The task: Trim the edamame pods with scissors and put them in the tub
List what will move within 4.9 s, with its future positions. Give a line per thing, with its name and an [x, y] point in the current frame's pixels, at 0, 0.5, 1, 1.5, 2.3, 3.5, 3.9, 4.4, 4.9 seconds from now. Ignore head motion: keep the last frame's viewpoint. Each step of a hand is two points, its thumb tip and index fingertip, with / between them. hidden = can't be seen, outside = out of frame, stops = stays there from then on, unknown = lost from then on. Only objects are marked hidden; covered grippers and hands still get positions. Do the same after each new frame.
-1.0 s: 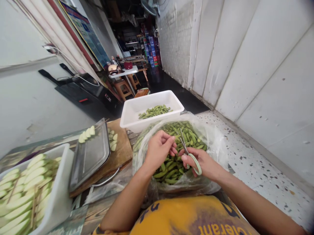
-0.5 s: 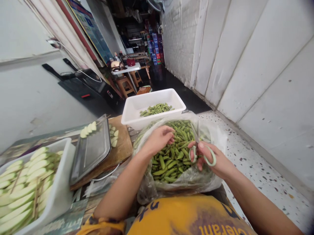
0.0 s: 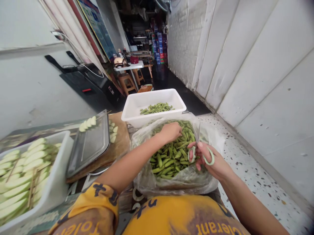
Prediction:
scissors with pale green handles: [198, 148] [191, 149] [189, 152] [191, 150] [204, 148] [195, 154] [188, 159] [186, 156] [195, 151]
green edamame pod: hidden hidden hidden hidden hidden [183, 143] [175, 142] [171, 135] [146, 108]
left hand: [180, 135]/[180, 135] [180, 131]/[180, 136] [184, 136]/[182, 135] [183, 135]/[181, 138] [185, 147]/[177, 148] [183, 148]/[176, 154] [185, 149]/[182, 147] [181, 133]/[174, 141] [155, 107]/[152, 108]
right hand: [197, 142]/[190, 148] [184, 149]/[185, 157] [180, 151]/[185, 158] [185, 150]/[183, 154] [201, 145]/[193, 151] [185, 156]/[188, 161] [180, 162]/[182, 163] [179, 157]/[180, 162] [191, 147]/[184, 155]

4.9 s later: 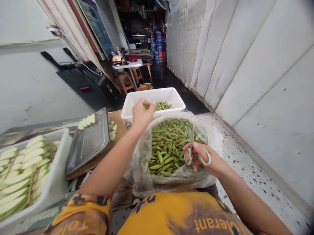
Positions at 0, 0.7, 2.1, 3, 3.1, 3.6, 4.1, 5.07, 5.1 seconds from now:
scissors with pale green handles: [194, 148] [198, 148] [191, 150] [200, 147] [201, 147] [198, 150] [191, 152] stops
left hand: [155, 104]/[153, 105] [180, 132]/[181, 135] [181, 136]/[175, 136] [186, 142]/[184, 142] [184, 144]/[184, 144] [186, 140]/[182, 144] [185, 142]/[178, 141] [181, 127]/[170, 134] [182, 128]/[171, 135]
right hand: [191, 143]/[184, 151] [194, 144]/[187, 150] [184, 149]/[186, 159] [196, 143]/[191, 150] [196, 144]/[191, 151] [191, 148]/[191, 155] [184, 153]/[186, 160] [181, 152]/[182, 156] [181, 151]/[182, 156]

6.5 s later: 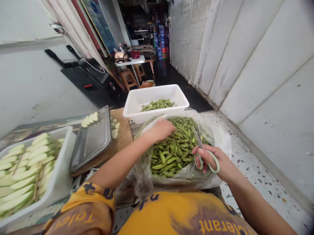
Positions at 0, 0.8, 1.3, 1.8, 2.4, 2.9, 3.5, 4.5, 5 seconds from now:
scissors with pale green handles: [202, 150] [193, 152] [193, 154] [197, 154] [195, 153] [195, 153] [193, 153] [206, 152] [200, 151]
left hand: [171, 133]/[174, 134] [183, 140]/[184, 142] [177, 130]/[175, 128] [176, 126]/[172, 127] [183, 140]/[183, 141] [182, 139]/[181, 137] [187, 137]/[178, 138] [186, 142]/[186, 142] [188, 134]/[187, 139]
right hand: [196, 148]/[193, 155] [182, 153]/[188, 162] [186, 153]/[186, 163] [191, 151]/[185, 156] [187, 150]/[189, 161] [185, 153]/[190, 161] [185, 151]/[187, 160] [201, 146]/[193, 151] [191, 151]/[190, 158]

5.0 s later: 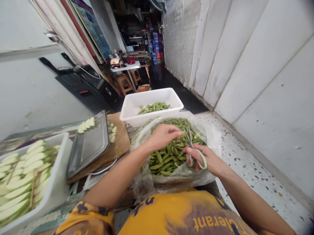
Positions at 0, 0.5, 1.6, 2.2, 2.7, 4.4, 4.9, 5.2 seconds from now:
left hand: [182, 133]/[182, 138] [182, 138]/[180, 143] [173, 130]/[170, 133] [176, 138]/[174, 138] [180, 134]/[179, 138] unknown
right hand: [185, 149]/[185, 156] [181, 152]/[191, 162] [184, 145]/[183, 154] [191, 142]/[183, 149] [185, 147]/[182, 156] [186, 150]/[183, 145] [188, 148]/[185, 147] [186, 145]/[183, 151]

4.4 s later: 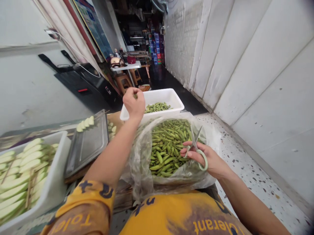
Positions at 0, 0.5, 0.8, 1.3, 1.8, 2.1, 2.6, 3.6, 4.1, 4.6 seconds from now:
scissors with pale green handles: [196, 148] [197, 149] [193, 150] [189, 150] [189, 150] [188, 151] [188, 152] [189, 152] [190, 151] [195, 148]
green edamame pod: hidden hidden [175, 132] [178, 137] [172, 138] [174, 137] [177, 134] [177, 141] [177, 142] hidden
right hand: [187, 152]/[184, 147] [189, 149]/[186, 148] [187, 147]/[183, 153] [181, 150]/[184, 158] [182, 150]/[182, 155] [181, 151]/[181, 155] [181, 153]/[180, 155] [181, 153]/[181, 156] [183, 153]/[186, 158] [189, 146]/[184, 151]

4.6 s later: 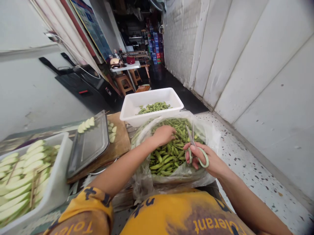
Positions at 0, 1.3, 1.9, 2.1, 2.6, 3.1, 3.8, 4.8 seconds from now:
scissors with pale green handles: [195, 147] [190, 147] [188, 149] [188, 149] [188, 150] [195, 146] [191, 149] [186, 148]
green edamame pod: hidden [181, 133] [174, 131] [177, 132] [177, 136] hidden hidden hidden
green edamame pod: hidden hidden hidden hidden hidden hidden [176, 129] [172, 143]
left hand: [174, 138]/[175, 135] [182, 133]/[179, 135] [176, 126]/[171, 129] [179, 128]/[173, 132] [177, 131]/[172, 134] [161, 116]/[160, 112] [178, 127]/[180, 130] [181, 132]/[175, 137]
right hand: [188, 145]/[184, 149] [181, 148]/[183, 153] [180, 150]/[181, 153] [180, 149]/[181, 154] [179, 150]/[184, 157] [188, 145]/[185, 150] [184, 148]/[183, 153] [178, 149]/[181, 155]

